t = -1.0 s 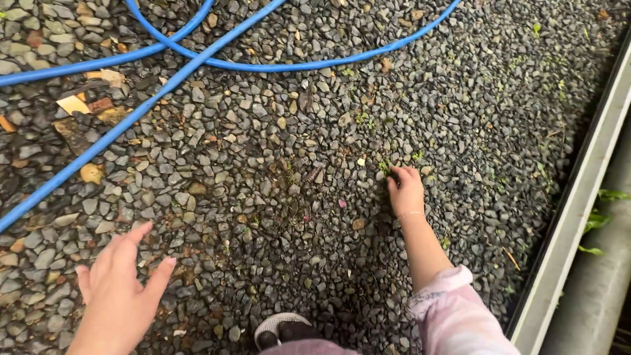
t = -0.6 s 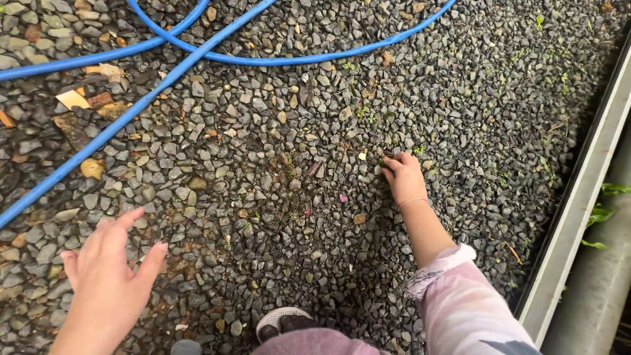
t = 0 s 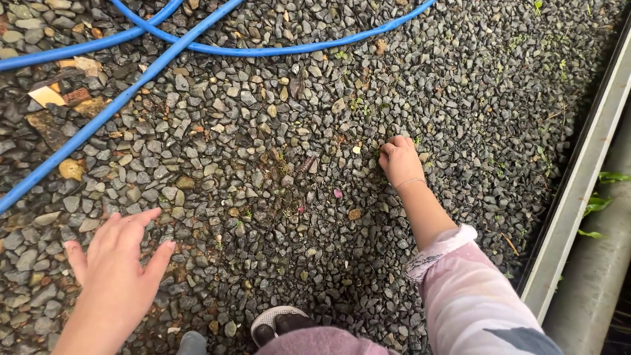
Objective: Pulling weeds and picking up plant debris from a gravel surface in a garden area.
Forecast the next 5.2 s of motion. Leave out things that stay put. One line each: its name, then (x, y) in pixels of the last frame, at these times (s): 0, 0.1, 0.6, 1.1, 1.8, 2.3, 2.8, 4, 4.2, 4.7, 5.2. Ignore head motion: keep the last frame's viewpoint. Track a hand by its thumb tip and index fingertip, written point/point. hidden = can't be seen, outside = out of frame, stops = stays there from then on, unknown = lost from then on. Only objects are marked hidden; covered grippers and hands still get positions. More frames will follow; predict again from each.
bunch of small green weeds: (380, 151) (380, 151) (427, 167) (424, 145) (418, 144) (420, 144) (419, 142) (357, 98) (375, 81) (345, 56) (345, 83)
left hand: (169, 243)/(158, 213) (170, 243)/(161, 213) (182, 243)/(175, 216) (174, 246)/(167, 221) (178, 248)/(174, 225) (180, 250)/(176, 226) (181, 251)/(175, 228) (182, 250)/(180, 231) (182, 253)/(179, 233) (179, 260)/(174, 241) (175, 266)/(168, 246)
right hand: (381, 153)/(383, 149) (381, 154)/(381, 150) (429, 174)/(434, 167) (413, 144)/(423, 143) (415, 150)/(413, 152) (410, 144)/(420, 146) (419, 139)/(416, 142) (357, 100)/(356, 100) (365, 80)/(363, 80) (337, 55)/(344, 53) (351, 66)/(340, 59)

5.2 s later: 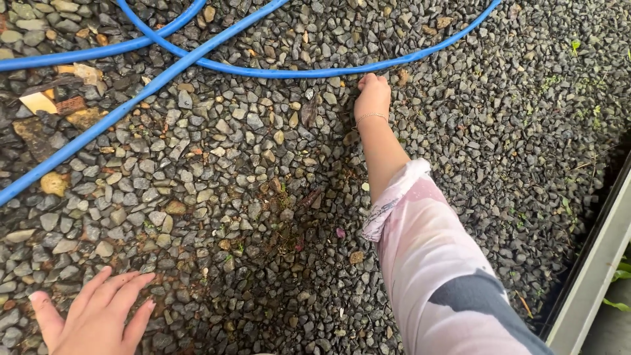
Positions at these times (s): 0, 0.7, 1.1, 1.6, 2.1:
bunch of small green weeds: (363, 116) (359, 172) (291, 185) (326, 189) (287, 198)
left hand: (152, 302)/(148, 276) (132, 316)/(137, 287) (118, 332)/(126, 298) (117, 343)/(128, 306) (119, 345)/(130, 309)
right hand: (372, 95)/(360, 86) (349, 171)/(343, 168) (282, 198)/(284, 185) (314, 195)/(316, 186) (277, 210)/(284, 201)

